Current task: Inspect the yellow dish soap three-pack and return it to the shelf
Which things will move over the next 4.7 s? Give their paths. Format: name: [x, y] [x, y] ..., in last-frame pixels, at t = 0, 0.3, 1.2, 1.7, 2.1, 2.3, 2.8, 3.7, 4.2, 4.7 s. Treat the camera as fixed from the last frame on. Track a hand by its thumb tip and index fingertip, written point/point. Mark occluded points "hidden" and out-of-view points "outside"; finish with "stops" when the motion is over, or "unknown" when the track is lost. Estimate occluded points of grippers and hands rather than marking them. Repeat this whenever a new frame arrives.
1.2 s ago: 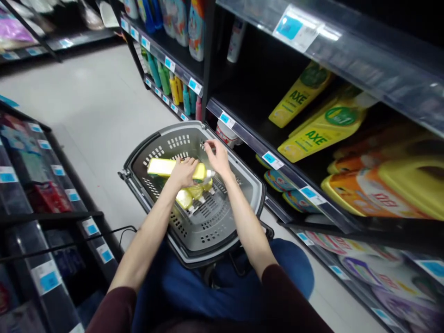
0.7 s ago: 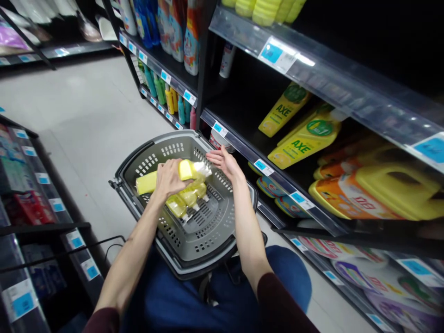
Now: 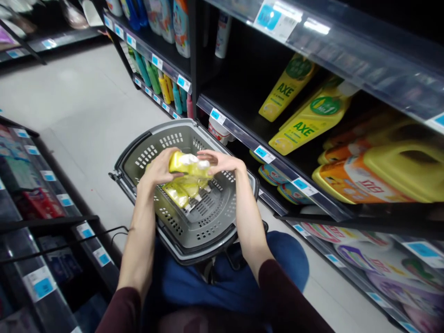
yellow AXE dish soap three-pack: [187, 166] [181, 165] [182, 171] [185, 173] [184, 172] [184, 171] [181, 171] [173, 166] [170, 163] [167, 162]
left hand: [183, 175]/[181, 153] [175, 171]/[171, 150] [171, 176]/[171, 160] [168, 179]/[161, 164] [165, 178]/[159, 163] [163, 177]/[158, 164] [160, 175]/[156, 163] [154, 170]/[152, 159] [149, 166]/[143, 154] [149, 169]/[145, 154]
right hand: [206, 177]/[196, 155] [195, 178]/[192, 159] [196, 174]/[195, 163] [208, 180]/[202, 160] [208, 179]/[204, 162] [208, 178]/[204, 161] [206, 177]/[202, 159] [199, 172]/[197, 156] [195, 167]/[190, 153] [191, 167]/[188, 152]

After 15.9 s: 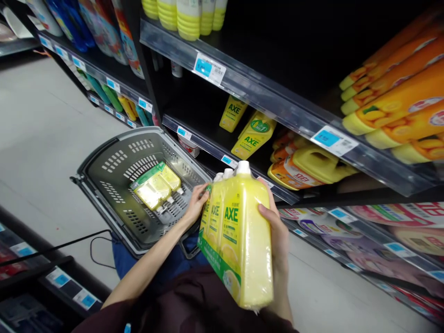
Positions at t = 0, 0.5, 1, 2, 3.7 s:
yellow AXE dish soap three-pack: [236, 236] [234, 234] [206, 228] [177, 223] [206, 224]
left hand: [210, 193]/[210, 184] [198, 222]/[211, 192] [214, 231]/[205, 171] [165, 223]/[160, 172] [174, 205]/[179, 190]

